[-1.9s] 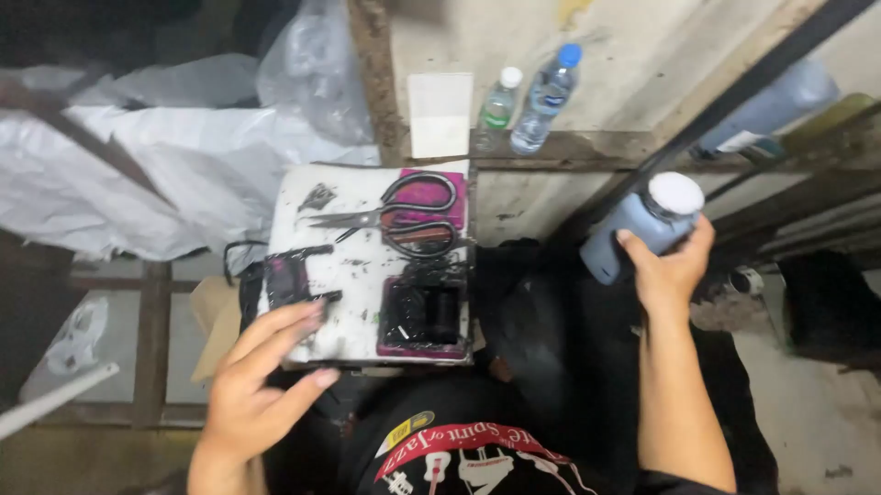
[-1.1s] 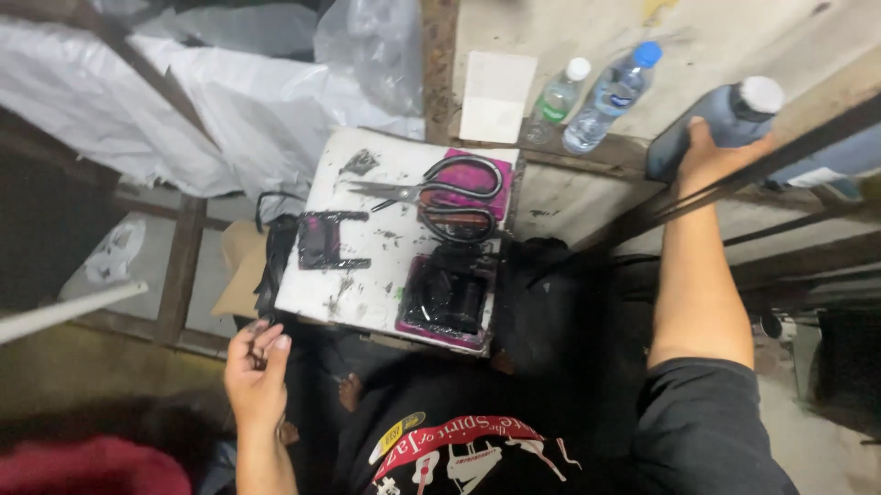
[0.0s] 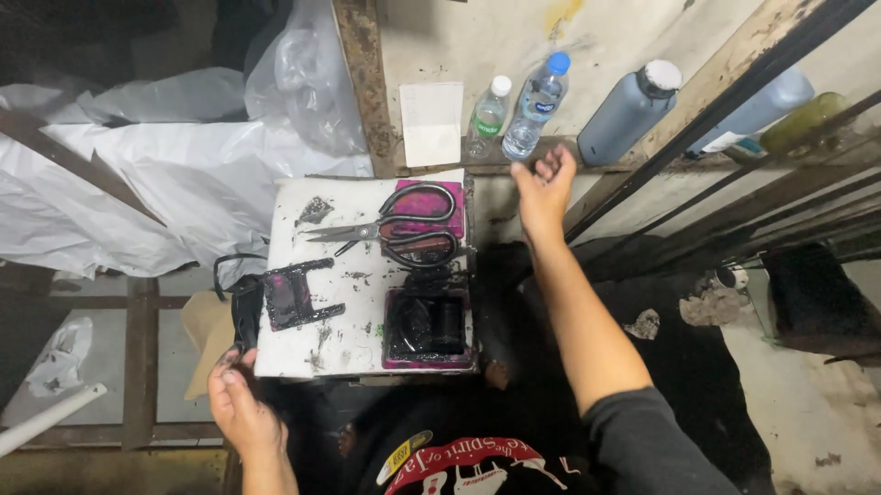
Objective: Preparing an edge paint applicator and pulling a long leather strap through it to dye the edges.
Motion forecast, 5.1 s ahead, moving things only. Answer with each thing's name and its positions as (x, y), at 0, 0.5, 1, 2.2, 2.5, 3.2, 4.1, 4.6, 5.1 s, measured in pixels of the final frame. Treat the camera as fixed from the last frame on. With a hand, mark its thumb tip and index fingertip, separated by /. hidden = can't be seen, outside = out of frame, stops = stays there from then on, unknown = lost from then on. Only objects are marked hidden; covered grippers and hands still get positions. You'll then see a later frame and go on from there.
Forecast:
clear water bottle with blue cap: (535, 107) (548, 109) (482, 247) (506, 269) (521, 273) (525, 285) (519, 302) (534, 171) (550, 112)
left hand: (227, 373)/(233, 357) (217, 444)/(223, 427) (227, 377)/(236, 364) (232, 405)/(239, 389) (233, 403)/(239, 387) (236, 396)/(243, 381) (228, 387)/(235, 374) (224, 393)/(230, 377) (235, 419)/(237, 404)
right hand: (517, 166)/(559, 148) (528, 107)/(562, 97) (482, 287)/(481, 215) (509, 263)/(460, 249) (521, 263)/(472, 253) (531, 278)/(477, 262) (524, 332)/(495, 276) (510, 192)/(546, 150) (530, 110)/(571, 102)

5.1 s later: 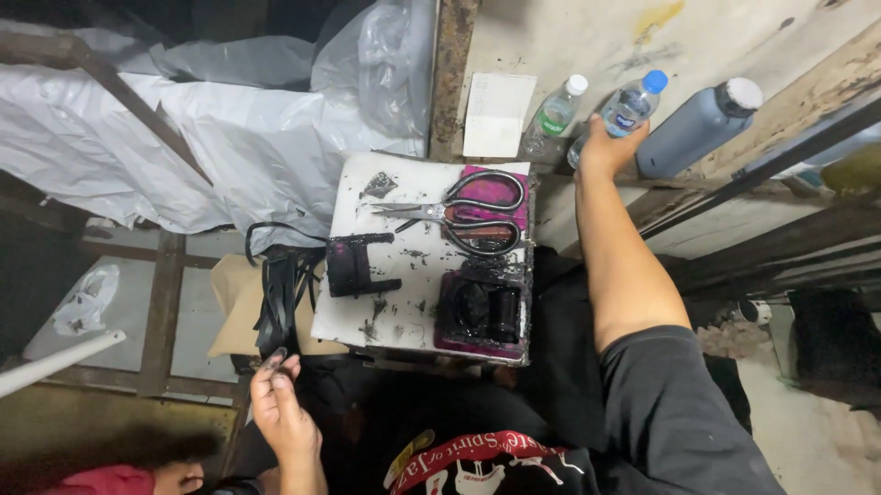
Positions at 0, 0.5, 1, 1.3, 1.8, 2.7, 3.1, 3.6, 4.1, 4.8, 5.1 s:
thin paint-covered stirring stick: hidden hidden (533, 240) (519, 252) (555, 251) (478, 317) (479, 305) (480, 291) (474, 298) (468, 328) (461, 326)
left hand: (276, 377)/(277, 363) (283, 364)/(283, 351) (282, 351)/(285, 341) (288, 347)/(290, 336) (287, 357)/(289, 346) (299, 377)/(301, 368) (300, 383)/(304, 379) (307, 428)/(317, 436) (314, 456)/(331, 474) (317, 460)/(333, 472) (319, 461)/(336, 476)
right hand: (597, 115)/(640, 111) (589, 130)/(645, 130) (534, 243)/(535, 222) (527, 252)/(541, 254) (576, 254)/(578, 250) (484, 319)/(485, 328) (484, 308)/(481, 298) (488, 296)/(490, 291) (481, 302)/(481, 301) (474, 333)/(475, 329) (468, 330)/(468, 327)

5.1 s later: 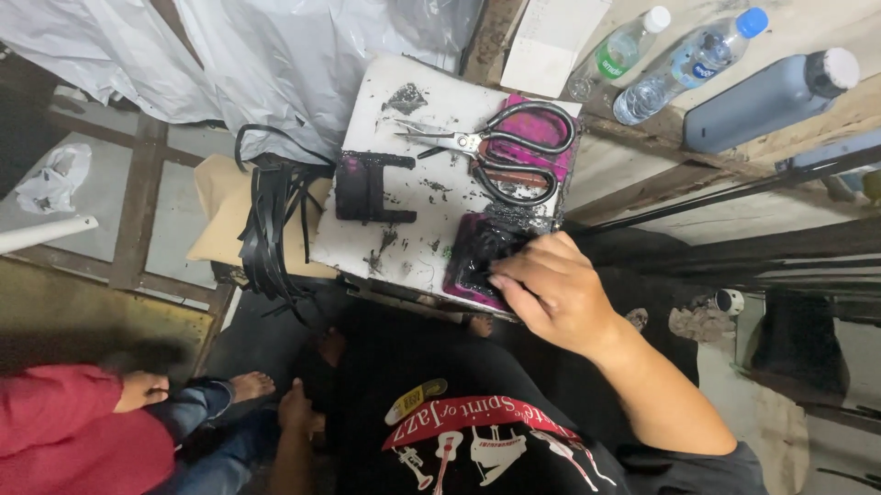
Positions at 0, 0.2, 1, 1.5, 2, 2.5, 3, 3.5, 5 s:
thin paint-covered stirring stick: (489, 272) (511, 246) (503, 240) (507, 243) (516, 238) (531, 231) (522, 260) (516, 249) (511, 239)
left hand: (295, 377)/(310, 392) (293, 377)/(305, 391) (295, 374)/(304, 385) (295, 374)/(303, 387) (297, 370)/(304, 385) (310, 376)/(306, 363) (299, 363)/(313, 380) (300, 359)/(309, 374) (305, 361)/(316, 379)
right hand: (496, 278)/(495, 275) (519, 250)/(521, 252) (513, 245)/(512, 244) (520, 247)/(516, 245) (525, 241)/(529, 241) (543, 233)/(545, 234) (529, 264)/(532, 266) (527, 251)/(526, 254) (521, 245)/(518, 241)

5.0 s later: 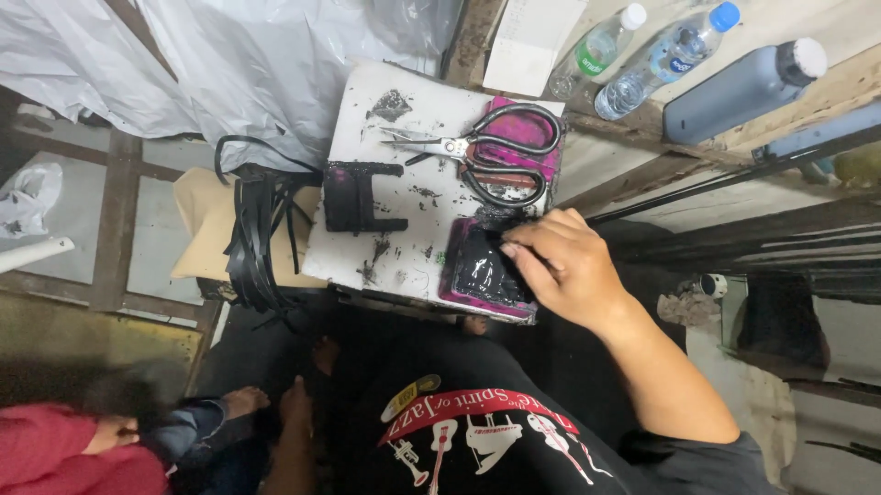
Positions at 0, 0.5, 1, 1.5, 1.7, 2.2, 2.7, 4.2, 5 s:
thin paint-covered stirring stick: (498, 242) (497, 235) (500, 239) (500, 264) (488, 272) (493, 278) (505, 250) (489, 249) (511, 239)
right hand: (508, 248)/(506, 244) (504, 239)/(502, 233) (517, 246)/(507, 243) (514, 274)/(502, 265) (503, 280)/(490, 276) (503, 281)/(500, 275) (509, 252)/(513, 252) (500, 259)/(493, 252) (525, 248)/(518, 246)

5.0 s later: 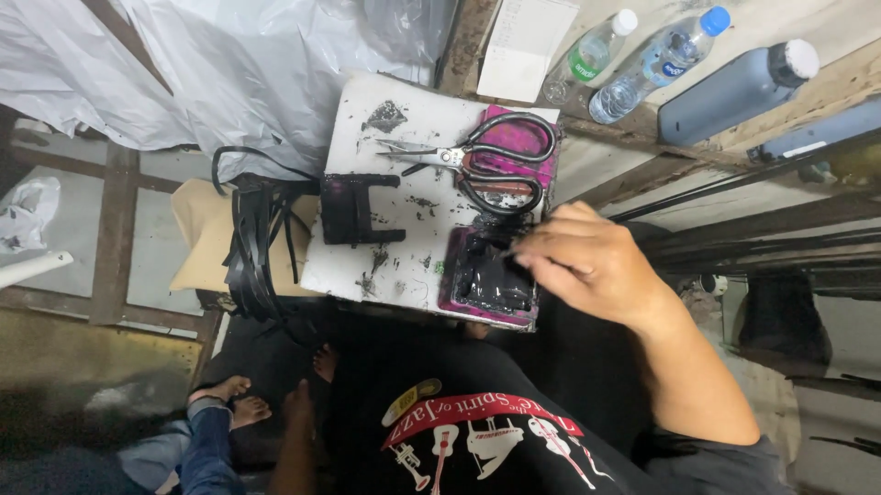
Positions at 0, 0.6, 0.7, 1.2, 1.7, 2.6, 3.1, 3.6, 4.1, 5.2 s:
thin paint-covered stirring stick: (505, 253) (501, 247) (502, 247) (506, 243) (501, 237) (489, 256) (510, 257) (543, 264) (542, 269) (540, 258)
left hand: (304, 376)/(309, 392) (309, 377)/(312, 386) (309, 367)/(308, 374) (435, 276)/(443, 233) (426, 277)/(440, 256) (467, 317)/(473, 202) (472, 313)/(479, 199) (470, 313)/(467, 196) stops
right hand: (519, 263)/(512, 260) (513, 258)/(508, 250) (514, 252)/(513, 251) (520, 246)/(516, 244) (513, 242)/(510, 237) (498, 259)/(494, 257) (525, 259)/(517, 260) (567, 268)/(557, 266) (561, 273)/(550, 273) (563, 261)/(553, 261)

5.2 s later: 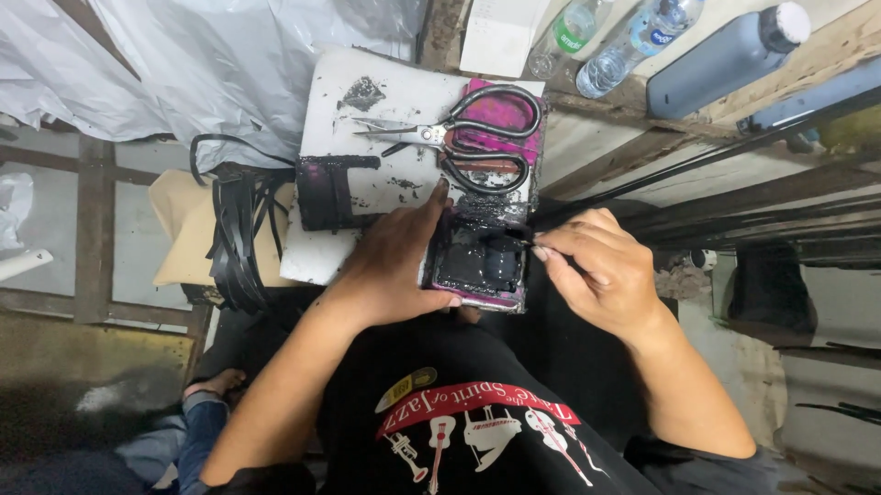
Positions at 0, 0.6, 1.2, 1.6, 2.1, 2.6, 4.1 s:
thin paint-covered stirring stick: (523, 243) (508, 244) (518, 278) (512, 281) (478, 246) (485, 248) (467, 239)
right hand: (546, 246)/(536, 246) (520, 254)/(514, 256) (530, 299)/(524, 280) (524, 295)/(516, 283) (483, 250)/(485, 246) (497, 254)/(494, 250) (475, 243)/(475, 242)

